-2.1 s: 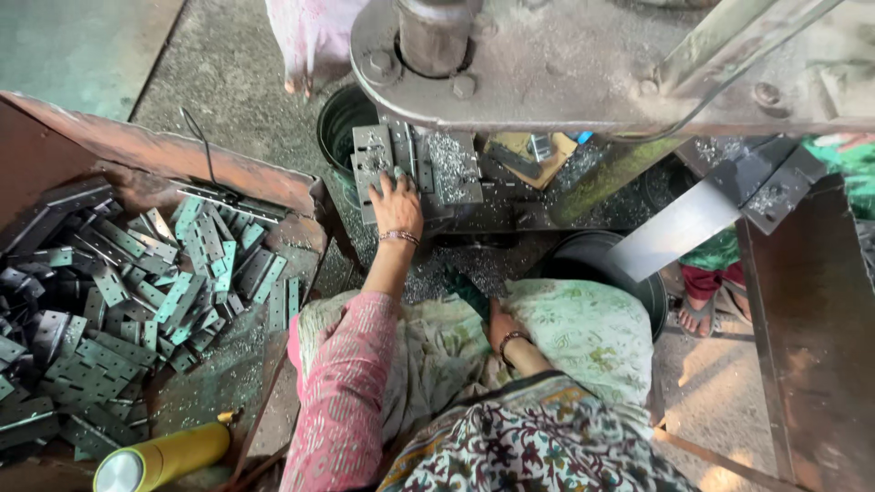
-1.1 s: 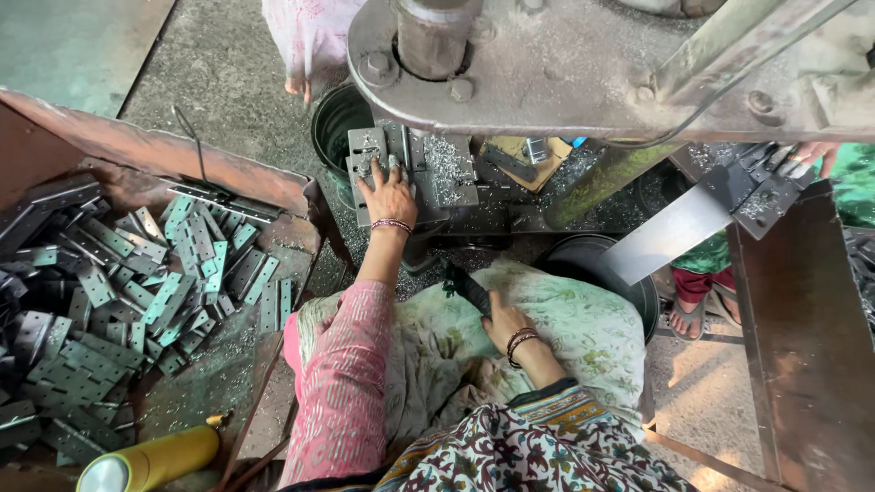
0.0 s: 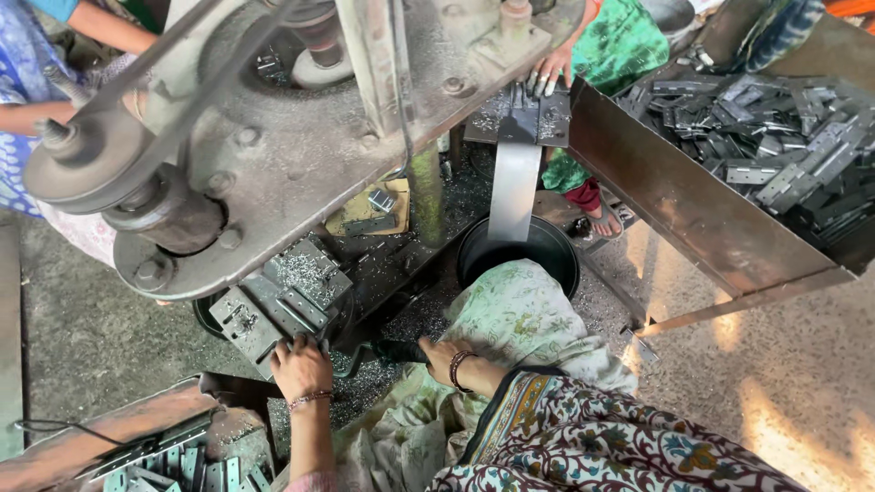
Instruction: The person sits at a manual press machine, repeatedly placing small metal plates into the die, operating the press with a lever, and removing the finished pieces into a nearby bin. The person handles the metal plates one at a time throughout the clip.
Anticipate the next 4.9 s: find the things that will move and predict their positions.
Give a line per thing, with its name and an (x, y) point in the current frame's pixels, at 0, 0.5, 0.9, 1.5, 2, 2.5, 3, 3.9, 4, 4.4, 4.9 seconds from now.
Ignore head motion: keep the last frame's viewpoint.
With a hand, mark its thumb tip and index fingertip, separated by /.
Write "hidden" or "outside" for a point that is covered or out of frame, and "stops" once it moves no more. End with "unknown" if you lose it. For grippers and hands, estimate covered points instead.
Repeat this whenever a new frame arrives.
dark wrapped press lever handle: (402, 351) (397, 352) (397, 354) (400, 343) (401, 339) (402, 335) (403, 331) (406, 328) (408, 331) (407, 330) (412, 335)
perforated steel hinge: (299, 313) (292, 315) (293, 314) (294, 318) (324, 297) (302, 306) (297, 287) (281, 271) (280, 268) stops
left hand: (324, 339)/(308, 337) (307, 343)/(303, 338) (307, 343)/(288, 339) (299, 349)/(288, 338) (295, 322)/(297, 315) (287, 323)/(268, 312) (313, 306)/(298, 302) (297, 293)/(288, 291) stops
right hand: (434, 367)/(429, 344) (432, 367)/(426, 342) (434, 373)/(426, 346) (432, 362)/(426, 335) (351, 302)/(352, 289) (334, 321)/(319, 315) (426, 344)/(415, 312) (438, 344)/(430, 319) stops

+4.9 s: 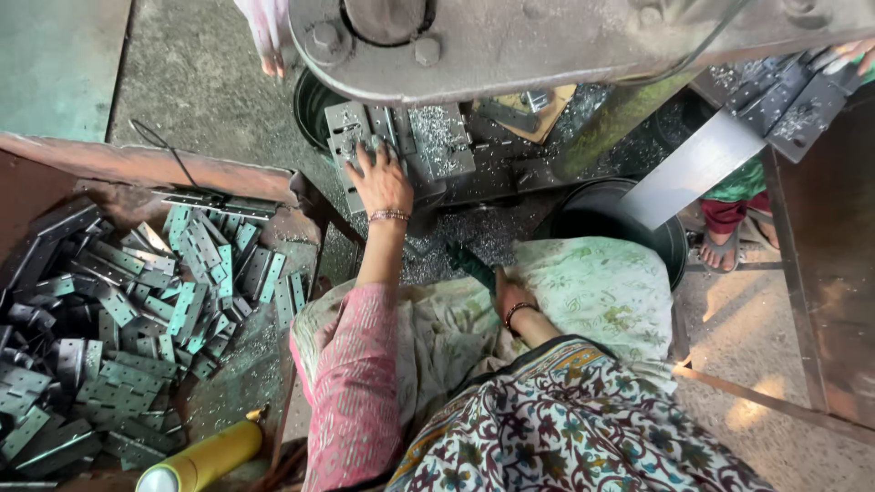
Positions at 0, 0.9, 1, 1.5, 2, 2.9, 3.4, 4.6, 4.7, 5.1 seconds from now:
dark wrapped press lever handle: (474, 267) (475, 267) (473, 265) (469, 275) (468, 285) (465, 276) stops
perforated steel hinge: (391, 130) (396, 116) (389, 112) (370, 127) (370, 127) (370, 127) (370, 127) hidden hidden hidden
perforated steel hinge: (290, 297) (290, 297) (290, 297) (290, 297) (278, 293) (260, 185) (333, 182) (378, 147) stops
left hand: (397, 166)/(390, 155) (403, 160)/(389, 148) (388, 171)/(372, 156) (238, 314)/(223, 314) (277, 310)/(258, 306) (261, 182)/(219, 168) (311, 194)/(287, 173) (391, 198)/(393, 184) (395, 193)/(392, 189) (387, 189)/(384, 170)
right hand: (499, 291)/(500, 264) (489, 293)/(496, 263) (486, 291)/(494, 263) (477, 293)/(480, 271) (477, 302)/(480, 279) (477, 296)/(483, 272) (475, 296)/(481, 271) (479, 303)/(486, 272) (482, 303)/(488, 273) (474, 303)/(486, 276)

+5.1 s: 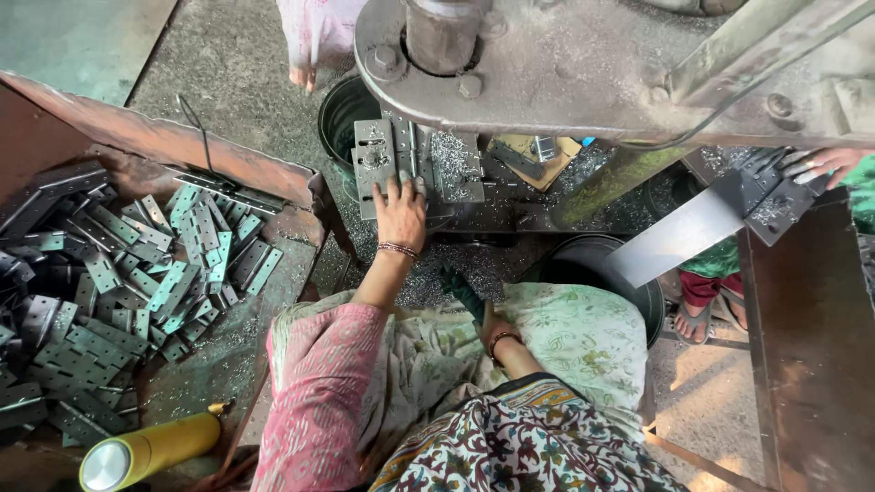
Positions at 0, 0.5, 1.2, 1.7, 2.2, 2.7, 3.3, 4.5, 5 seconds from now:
dark wrapped press lever handle: (466, 295) (470, 293) (470, 293) (478, 287) (467, 294) (476, 283) (472, 283) (464, 273) (472, 293)
perforated steel hinge: (413, 154) (413, 152) (412, 146) (415, 139) (415, 139) (416, 177) (415, 199) (421, 183) (422, 182)
left hand: (418, 200)/(417, 182) (415, 189)/(410, 179) (411, 179)/(407, 164) (420, 178)/(407, 164) (413, 174)/(405, 161) (419, 213)/(410, 208) (406, 214)/(406, 198) (432, 212)/(414, 201) (418, 202)/(414, 192)
right hand: (478, 323)/(492, 299) (482, 322)/(495, 300) (486, 324)/(495, 297) (491, 320)/(503, 298) (480, 323)/(492, 305) (488, 312)/(501, 292) (484, 307)/(497, 281) (468, 286)/(471, 254) (484, 318)/(496, 294)

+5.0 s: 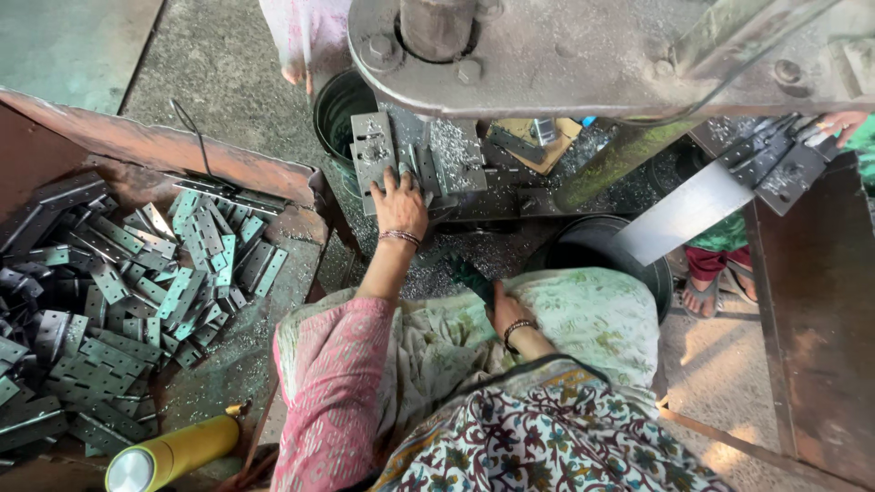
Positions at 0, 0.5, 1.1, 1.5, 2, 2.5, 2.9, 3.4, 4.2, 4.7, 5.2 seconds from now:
perforated steel hinge: (417, 171) (415, 167) (411, 153) (415, 141) (413, 148) (412, 155) (415, 142) (406, 135) (405, 131) (402, 131) (403, 122)
left hand: (414, 191)/(410, 181) (413, 191)/(409, 185) (410, 190)/(407, 181) (415, 183)/(411, 165) (419, 181)/(410, 177) (416, 188)/(406, 186) (418, 190)/(410, 180) (418, 181)/(405, 160) (417, 180)/(404, 172) (414, 176)/(401, 161) (413, 171)/(403, 162)

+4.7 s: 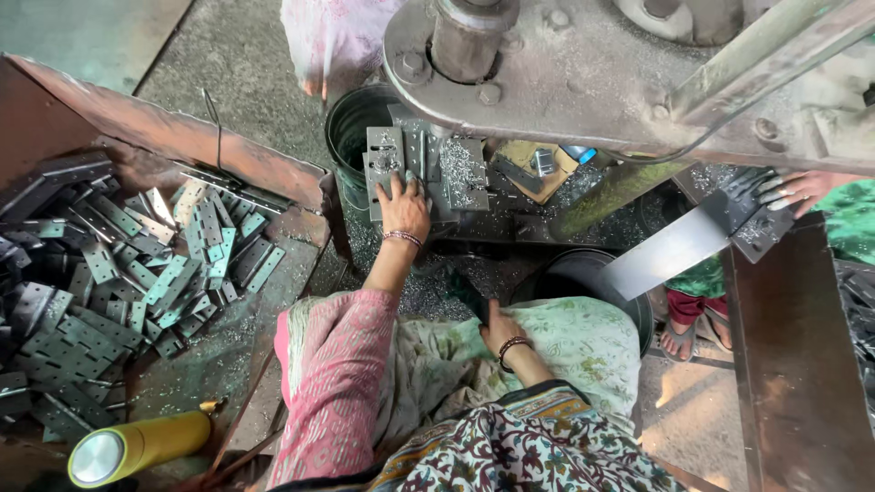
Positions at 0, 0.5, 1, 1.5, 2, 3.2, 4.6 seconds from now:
dark wrapped press lever handle: (470, 297) (468, 300) (470, 299) (478, 309) (478, 317) (482, 309) (473, 300)
perforated steel hinge: (422, 154) (425, 147) (403, 157) (403, 157) (403, 157) hidden hidden
perforated steel hinge: (257, 265) (257, 265) (257, 265) (257, 267) (274, 268) (418, 209) (421, 173)
left hand: (428, 198)/(417, 183) (428, 193)/(418, 183) (316, 205)/(302, 189) (270, 287)/(257, 276) (290, 284)/(254, 263) (402, 216)/(397, 199) (416, 215)/(414, 199)
right hand: (481, 327)/(493, 301) (477, 333)/(490, 304) (480, 327)/(489, 300) (489, 330)/(493, 305) (488, 338)/(492, 310) (488, 331)/(496, 306) (489, 337)/(500, 317)

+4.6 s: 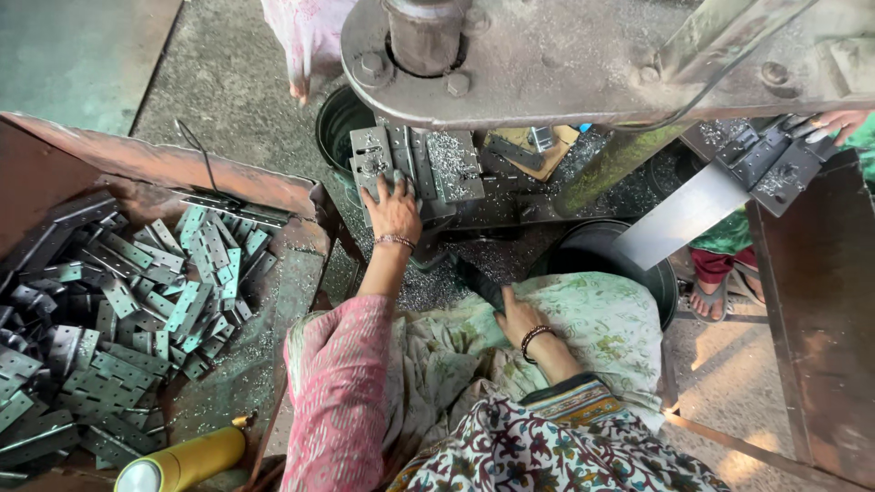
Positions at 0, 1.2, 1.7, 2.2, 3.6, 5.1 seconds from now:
perforated steel hinge: (410, 160) (408, 153) (406, 150) (404, 153) (414, 190) (426, 205)
left hand: (410, 204)/(407, 188) (410, 191)/(404, 176) (408, 189)/(402, 174) (406, 187)/(401, 172) (415, 228)/(408, 221) (394, 207)/(380, 188)
right hand: (499, 318)/(509, 297) (494, 318)/(503, 298) (499, 311)/(507, 283) (494, 322)/(502, 298) (495, 313)/(504, 288) (451, 228)/(448, 212)

